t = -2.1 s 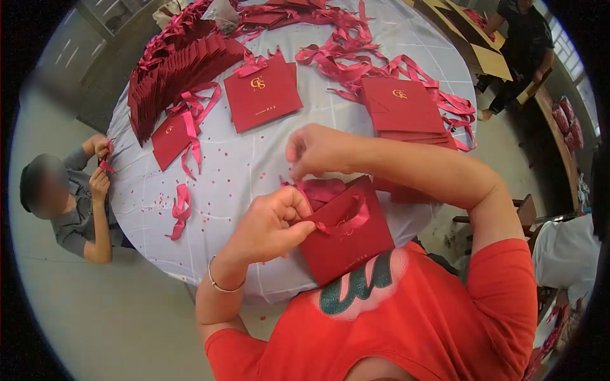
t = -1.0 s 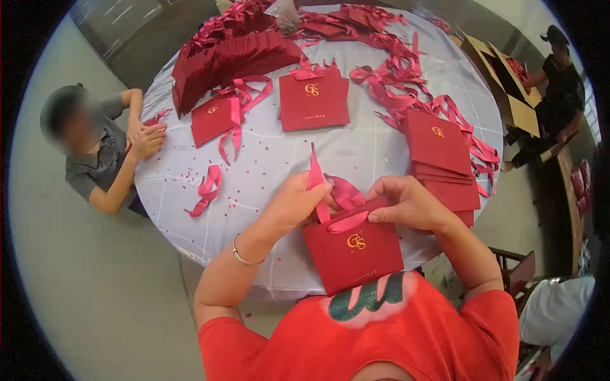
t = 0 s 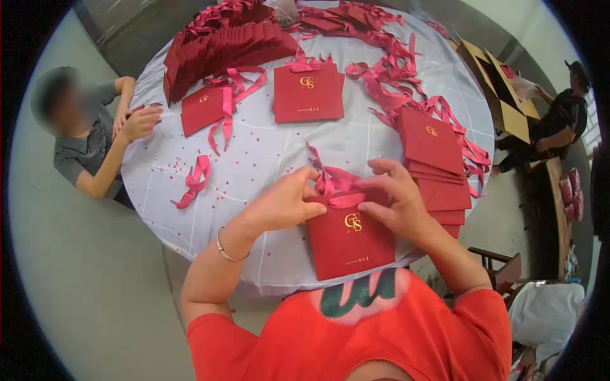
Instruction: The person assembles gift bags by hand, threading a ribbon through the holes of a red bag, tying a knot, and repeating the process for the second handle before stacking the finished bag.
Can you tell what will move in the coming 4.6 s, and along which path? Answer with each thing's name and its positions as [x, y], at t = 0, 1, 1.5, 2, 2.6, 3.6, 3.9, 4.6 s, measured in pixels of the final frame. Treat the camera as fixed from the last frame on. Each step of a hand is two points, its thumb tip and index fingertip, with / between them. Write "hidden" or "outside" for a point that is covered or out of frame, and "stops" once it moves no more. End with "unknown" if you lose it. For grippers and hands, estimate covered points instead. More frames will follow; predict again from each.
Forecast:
red paper gift bag with gold logo: [352, 233] [355, 238] [359, 242] [358, 240] [345, 64] [315, 94] stops
pink satin ribbon: [347, 201] [354, 206] [360, 214] [357, 209] [349, 20] [318, 65] stops
red paper gift bag with gold logo: [432, 140] [432, 140] [432, 140] [432, 140] [432, 140] [433, 144] [425, 148] [333, 224]
left hand: [321, 211]/[316, 180] [325, 214]/[324, 180] [327, 220]/[331, 184] [325, 219]/[330, 183] [258, 127]/[254, 117] [294, 162]/[287, 138] [302, 162]/[294, 141] [326, 183]/[326, 171]
right hand: [364, 205]/[366, 181] [367, 188]/[368, 188] [360, 193]/[369, 197] [366, 169]/[369, 177] [383, 42]/[377, 42] [436, 181]/[434, 143] [421, 184]/[425, 143] [339, 270]/[321, 243]

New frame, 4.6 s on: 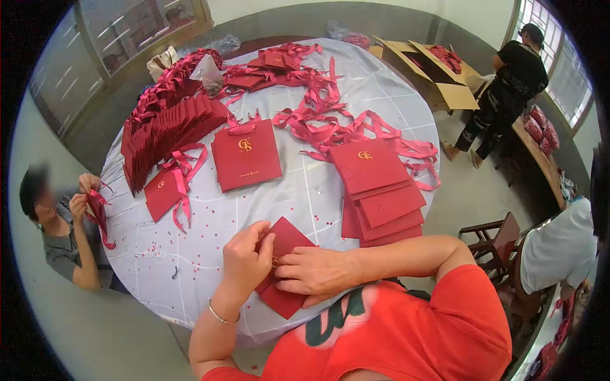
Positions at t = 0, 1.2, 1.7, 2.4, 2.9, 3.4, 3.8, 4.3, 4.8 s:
red paper gift bag with gold logo: [288, 267] [291, 284] [302, 288] [302, 290] [304, 293] [304, 294] [301, 293] [280, 287] [273, 287]
pink satin ribbon: hidden [325, 89] [302, 171] [295, 191] [303, 180] [306, 188] [310, 183] [305, 203] [297, 206]
left hand: [271, 235]/[266, 225] [285, 248]/[278, 243] [290, 248]/[290, 236] [280, 245]/[280, 241] [285, 249]/[286, 248] [288, 251]/[286, 252] [286, 252]/[282, 248] [286, 253]/[288, 247] [280, 258]/[287, 255]
right hand: [310, 304]/[283, 286] [319, 92]/[324, 91] [293, 217]/[287, 207] [290, 221]/[289, 215] [300, 250]/[286, 247] [295, 262]/[281, 243] [308, 234]/[310, 229] [310, 238]/[309, 234] [297, 247]/[295, 242]

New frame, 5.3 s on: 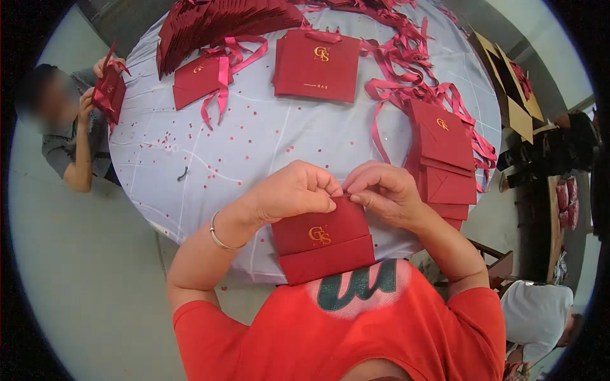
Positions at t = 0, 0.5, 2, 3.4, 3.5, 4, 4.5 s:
pink satin ribbon: [380, 149] [381, 153] [398, 157] [389, 169] [389, 169] [389, 168] [387, 152]
right hand: [352, 198]/[353, 191] [350, 204]/[350, 197] [352, 188]/[347, 183] [354, 213]/[352, 208] [355, 213]/[357, 206] [352, 215]/[357, 210] [343, 207]/[347, 200]

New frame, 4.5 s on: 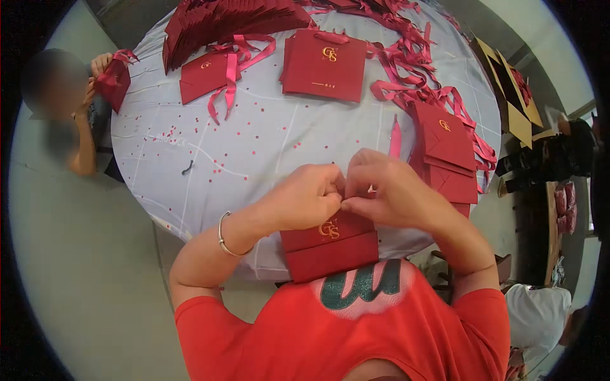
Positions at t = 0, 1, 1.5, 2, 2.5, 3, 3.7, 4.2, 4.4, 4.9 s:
red paper gift bag with gold logo: [329, 238] [336, 237] [330, 234] [328, 233] [331, 232] [332, 233] [337, 231] [352, 226] [353, 230] [357, 227]
pink satin ribbon: [395, 148] [356, 200] [366, 196] [393, 193] [380, 167] [378, 163] [349, 180] [363, 174] stops
left hand: [334, 198]/[339, 195] [342, 203]/[339, 193] [336, 197]/[338, 193] [334, 195]/[335, 191] [337, 192]/[338, 186] [337, 194]/[338, 184] [327, 188]/[332, 179] [322, 192]/[331, 184] [325, 196]/[328, 195] [330, 195]/[334, 198]
right hand: [351, 201]/[355, 194] [340, 124]/[345, 115] [387, 208]/[377, 188] [409, 214]/[395, 197] [388, 178]/[389, 161] [403, 134]/[406, 140] [357, 187]/[354, 181] [371, 179]/[372, 177] [373, 183]/[375, 183] [377, 181]/[377, 182]

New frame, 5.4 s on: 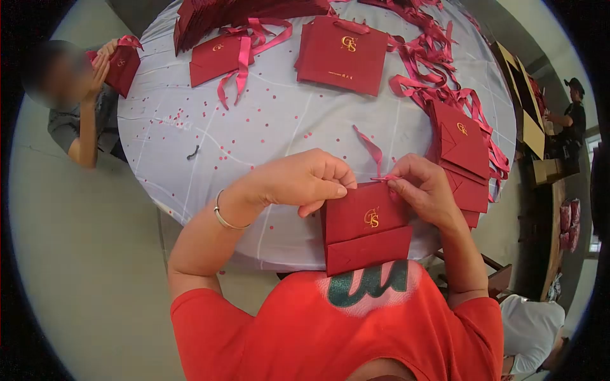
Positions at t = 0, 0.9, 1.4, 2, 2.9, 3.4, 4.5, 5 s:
red paper gift bag with gold logo: [367, 227] [365, 227] [364, 228] [361, 230] [379, 234] [383, 234] [372, 226] [371, 228]
pink satin ribbon: [380, 174] [383, 186] [380, 187] [376, 190] [394, 222] [378, 210] [365, 189] [366, 189]
left hand: [346, 194]/[350, 197] [359, 194]/[347, 199] [349, 185]/[343, 197] [347, 186]/[348, 195] [351, 206]/[351, 189] [359, 216]/[359, 195] [344, 200]/[349, 183] [341, 200]/[348, 185]
right hand: [390, 182]/[392, 182] [389, 197]/[388, 185] [375, 201]/[376, 191] [361, 204]/[372, 203] [367, 199]/[345, 189] [356, 155]/[357, 140] [370, 142]/[372, 127] [363, 132]/[368, 118]

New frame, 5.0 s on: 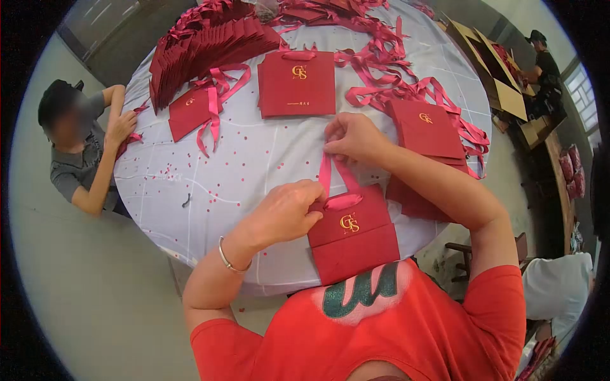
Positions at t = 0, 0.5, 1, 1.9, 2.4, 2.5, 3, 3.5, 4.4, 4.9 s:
red paper gift bag with gold logo: [352, 234] [349, 233] [361, 196] [329, 212] [338, 212] [338, 212] [333, 213] [333, 222] stops
pink satin ribbon: [343, 201] [340, 199] [330, 169] [306, 159] [310, 156] [310, 154] [307, 153] [305, 157] [333, 149] [331, 153]
pink satin ribbon: hidden hidden hidden hidden [439, 100] [425, 90] [441, 100] [389, 169] [390, 170] [389, 165]
left hand: [318, 215]/[321, 201] [316, 205]/[315, 195] [307, 183]/[306, 177] [300, 175]/[286, 168] [307, 175]/[300, 166] [305, 172]/[300, 165] [314, 182]/[316, 173] [317, 188]/[320, 175] [332, 180]/[335, 179] [332, 189]/[338, 190]
right hand: [327, 150]/[330, 136] [375, 180]/[380, 170] [394, 200]/[394, 186] [338, 243]/[345, 223] [436, 87]/[431, 79] [426, 90]/[420, 82] [428, 72]/[428, 70] [354, 227]/[351, 219] [352, 228]/[350, 220] [349, 225]/[350, 216]

